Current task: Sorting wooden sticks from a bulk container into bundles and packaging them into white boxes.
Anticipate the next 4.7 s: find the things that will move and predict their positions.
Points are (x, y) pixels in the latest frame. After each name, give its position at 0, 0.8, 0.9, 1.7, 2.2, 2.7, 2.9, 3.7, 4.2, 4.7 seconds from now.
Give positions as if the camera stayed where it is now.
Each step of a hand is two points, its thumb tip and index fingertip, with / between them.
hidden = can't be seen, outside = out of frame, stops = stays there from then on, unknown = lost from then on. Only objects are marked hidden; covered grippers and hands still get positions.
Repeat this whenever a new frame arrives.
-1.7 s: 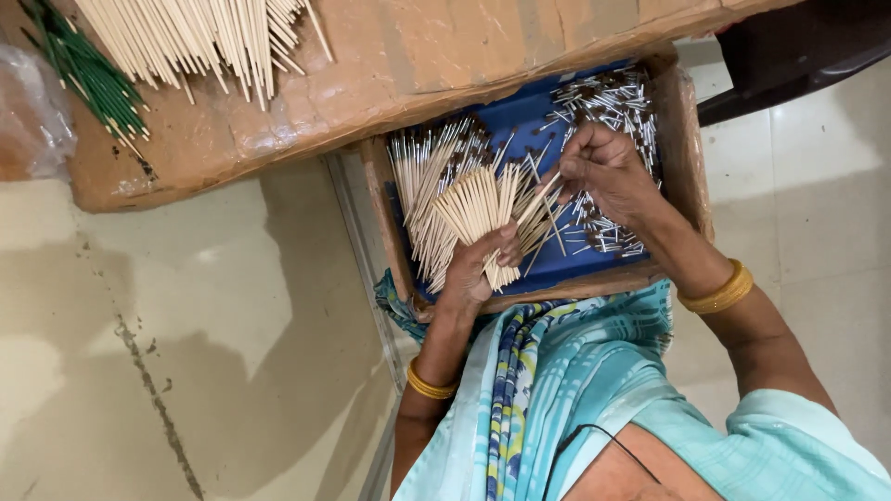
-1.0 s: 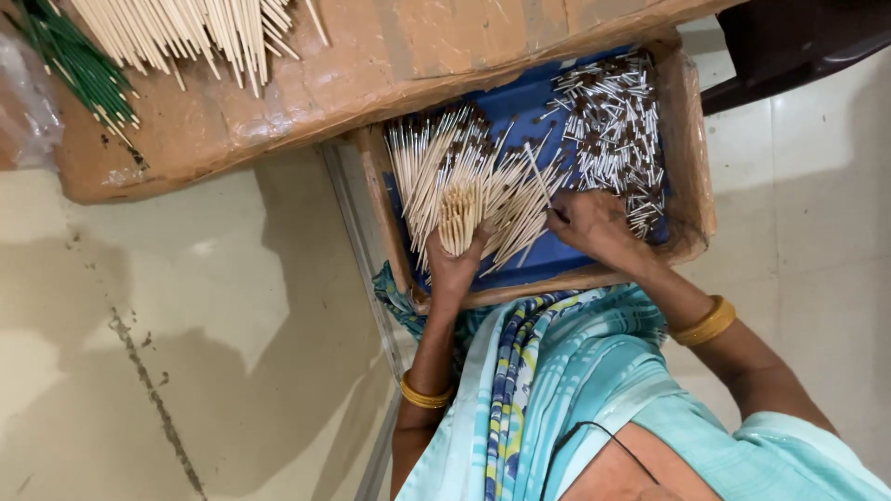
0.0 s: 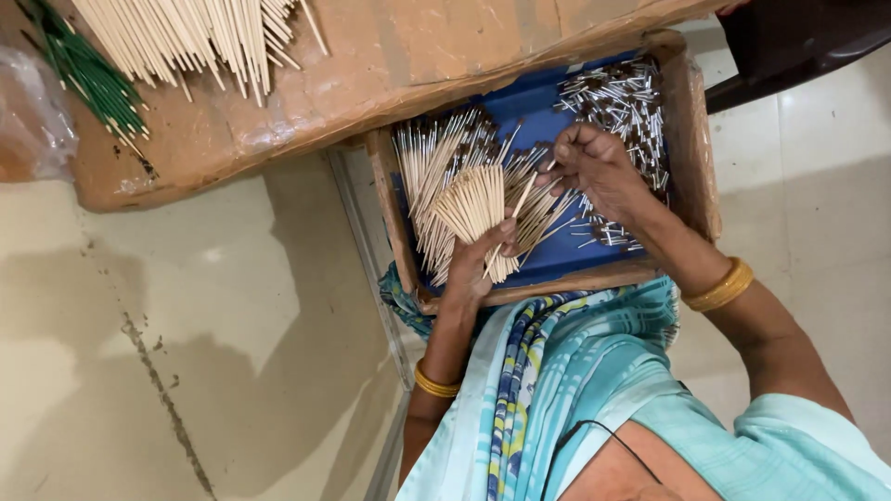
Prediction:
bundle of wooden sticks: (480, 218) (523, 245) (512, 243) (481, 221) (512, 237) (471, 225) (479, 218) (482, 230) (484, 220) (494, 215)
wooden stick with brush tip: (517, 212) (539, 200) hidden hidden hidden hidden hidden hidden hidden hidden
left hand: (510, 228)/(510, 212) (524, 240)/(516, 219) (518, 246)/(508, 227) (512, 231)/(513, 218) (512, 243)/(507, 227) (500, 235)/(493, 224) (506, 226)/(506, 216) (501, 246)/(494, 231) (512, 230)/(503, 215) (524, 226)/(514, 212)
right hand: (561, 149)/(559, 152) (554, 171)/(556, 177) (550, 167)/(554, 174) (560, 154)/(560, 158) (543, 164)/(546, 169) (560, 101)/(561, 94) (558, 129)/(559, 128) (572, 125)/(576, 112) (580, 109)/(588, 107) (586, 135)/(578, 127)

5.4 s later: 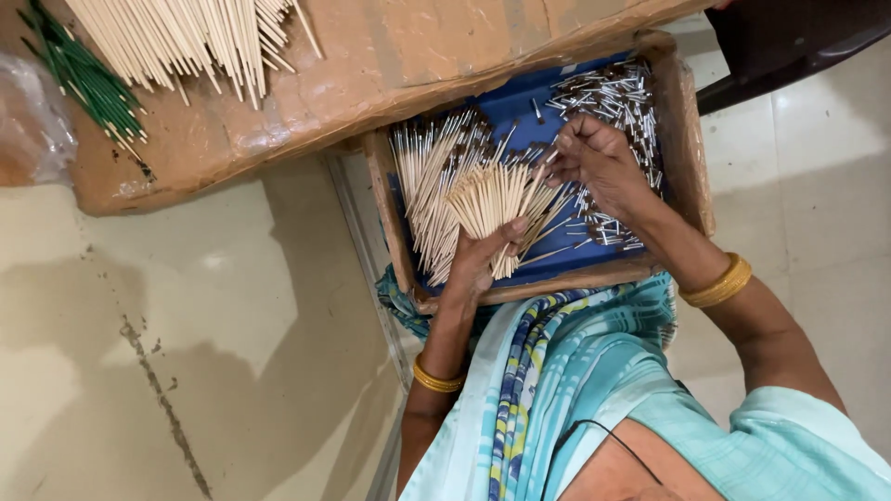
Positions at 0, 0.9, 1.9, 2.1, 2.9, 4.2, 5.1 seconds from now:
bundle of wooden sticks: (493, 213) (464, 230) (515, 240) (477, 226) (479, 216) (457, 230) (486, 215)
left hand: (520, 224)/(516, 211) (494, 238)/(487, 227) (519, 239)/(509, 222) (495, 234)/(490, 219) (507, 222)/(507, 212) (487, 238)/(484, 237) (515, 223)/(517, 213)
right hand: (566, 137)/(563, 146) (532, 121)/(547, 126) (535, 168)/(536, 173) (553, 126)/(553, 115) (547, 154)/(546, 157) (572, 149)/(570, 140) (555, 157)/(556, 161)

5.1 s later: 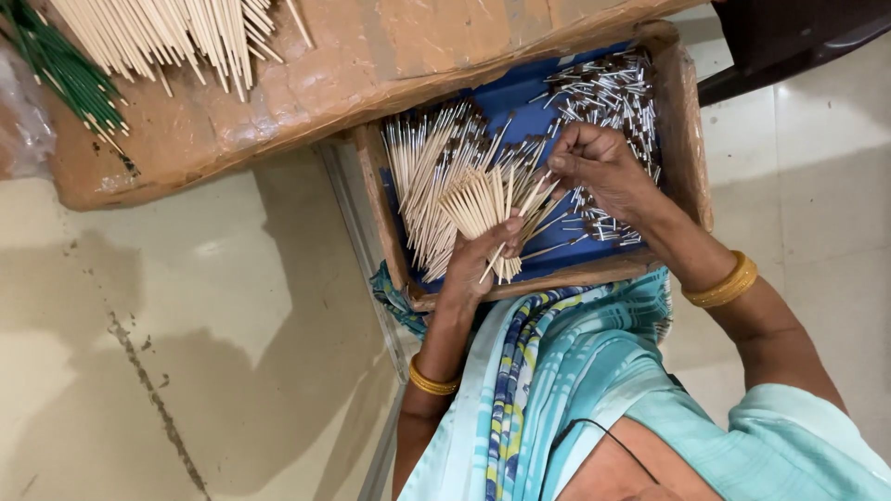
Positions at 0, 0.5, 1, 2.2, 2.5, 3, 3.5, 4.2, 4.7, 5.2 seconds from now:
bundle of wooden sticks: (484, 216) (471, 225) (487, 240) (447, 230) (469, 241) (472, 225) (445, 218) (453, 226) (467, 222) (498, 243)
wooden stick with brush tip: hidden hidden hidden hidden hidden hidden (476, 205) (498, 218) (512, 207) (515, 197)
left hand: (515, 224)/(516, 213) (513, 235)/(510, 222) (492, 248)/(486, 223) (476, 235)/(481, 225) (470, 248)/(469, 226) (476, 242)/(470, 218) (475, 226)/(474, 220) (487, 235)/(488, 222) (503, 236)/(497, 223) (500, 244)/(493, 226)
right hand: (556, 157)/(557, 161) (539, 179)/(538, 179) (528, 155)/(527, 149) (512, 175)/(515, 178) (516, 184)/(513, 190) (544, 134)/(536, 122) (524, 143)/(524, 141) (535, 157)/(537, 162) (527, 169)/(529, 171) (527, 163)/(524, 170)

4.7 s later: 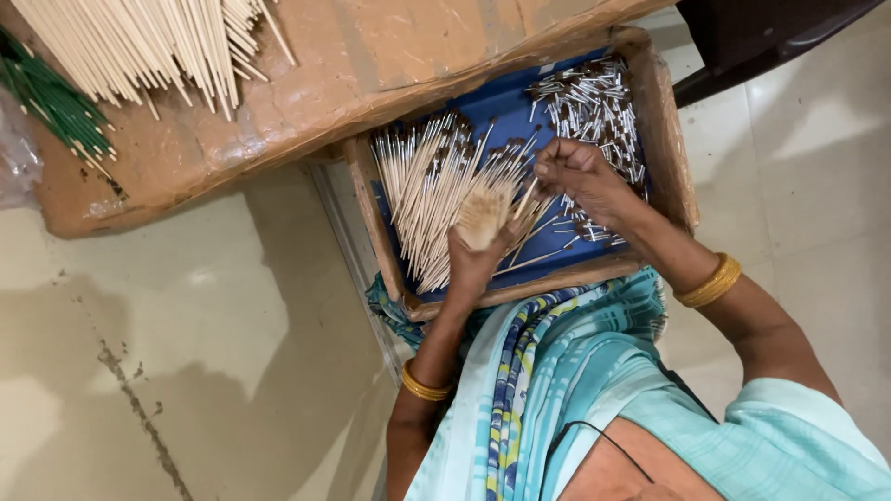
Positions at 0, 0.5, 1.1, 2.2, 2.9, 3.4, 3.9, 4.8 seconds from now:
bundle of wooden sticks: (482, 218) (513, 238) (458, 228) (454, 225) (477, 216) (485, 213) (436, 226) (461, 225)
left hand: (517, 232)/(511, 219) (515, 240)/(507, 222) (482, 231)/(462, 225) (481, 233)/(478, 228) (511, 223)/(507, 213) (513, 224)/(508, 216) (463, 230)/(448, 213) (497, 230)/(492, 214)
right hand: (539, 167)/(541, 168) (539, 161)/(536, 168) (539, 123)/(541, 117) (560, 104)/(558, 99) (554, 146)/(552, 148) (544, 167)/(549, 168) (517, 109)/(516, 101) (523, 167)/(525, 173)

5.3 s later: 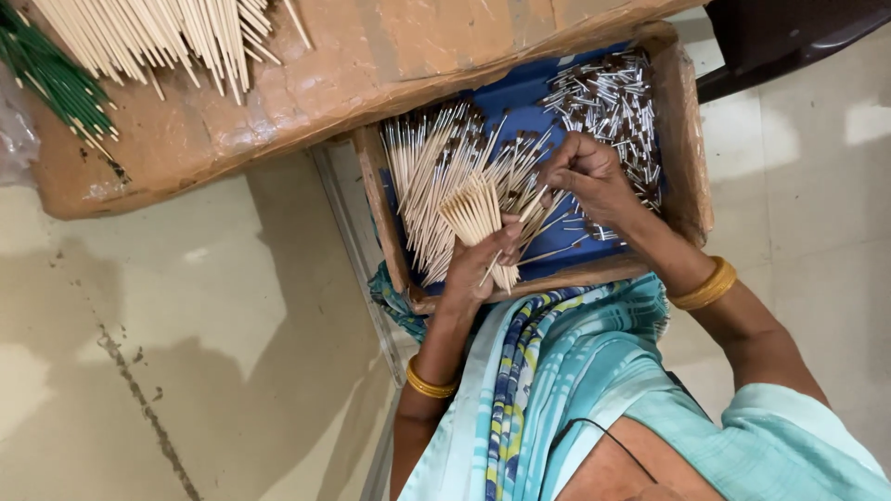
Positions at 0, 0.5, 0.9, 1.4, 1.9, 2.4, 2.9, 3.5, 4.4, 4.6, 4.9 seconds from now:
bundle of wooden sticks: (479, 224) (460, 234) (459, 219) (481, 216) (481, 218) (445, 227) (474, 218) (449, 236) (468, 216) stops
left hand: (512, 232)/(514, 220) (486, 242)/(481, 233) (489, 224)/(481, 214) (511, 226)/(513, 217) (517, 229)/(508, 222) (474, 233)/(465, 214) (506, 224)/(510, 210) (475, 244)/(465, 231) (497, 221)/(502, 208) stops
right hand: (550, 175)/(555, 174) (562, 126)/(568, 114) (548, 132)/(549, 126) (553, 154)/(549, 158) (542, 179)/(541, 185) (555, 113)/(554, 105) (551, 150)/(550, 155) (550, 121)/(551, 107) (549, 143)/(548, 147) (544, 149)/(544, 155) (554, 144)/(554, 151)

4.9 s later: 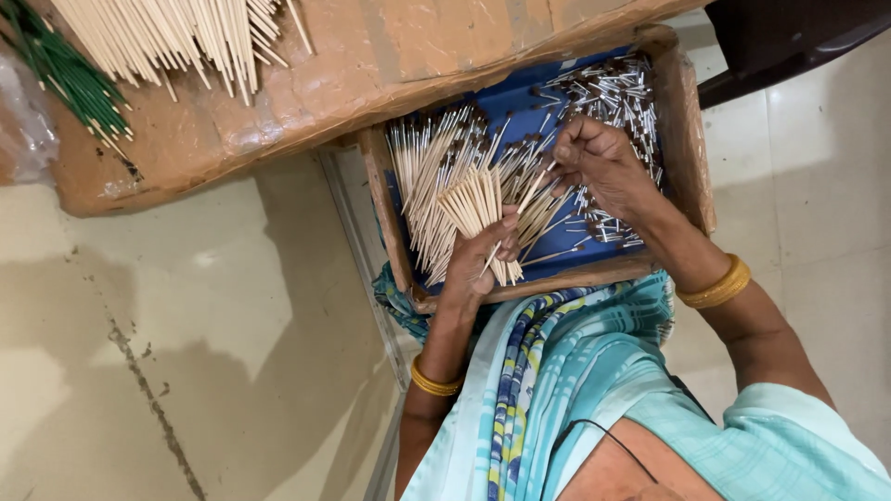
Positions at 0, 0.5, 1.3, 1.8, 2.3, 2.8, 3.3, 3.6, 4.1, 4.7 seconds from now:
bundle of wooden sticks: (479, 216) (486, 214) (463, 220) (476, 217) (514, 240) (457, 221) (483, 212) (504, 232) (468, 219) (493, 230)
left hand: (511, 223)/(516, 210) (517, 224)/(521, 213) (491, 228)/(490, 223) (503, 221)/(507, 214) (509, 241)/(506, 222) (484, 228)/(482, 221) (516, 218)/(508, 202) (506, 235)/(501, 215) (501, 220)/(497, 206) (501, 232)/(499, 214)
right hand: (564, 143)/(563, 150) (572, 150)/(570, 156) (568, 126)/(565, 115) (549, 148)/(549, 152) (540, 171)/(542, 173) (561, 107)/(561, 99) (554, 157)/(557, 159) (535, 166)/(539, 170) (544, 132)/(545, 129) (531, 164)/(533, 170)

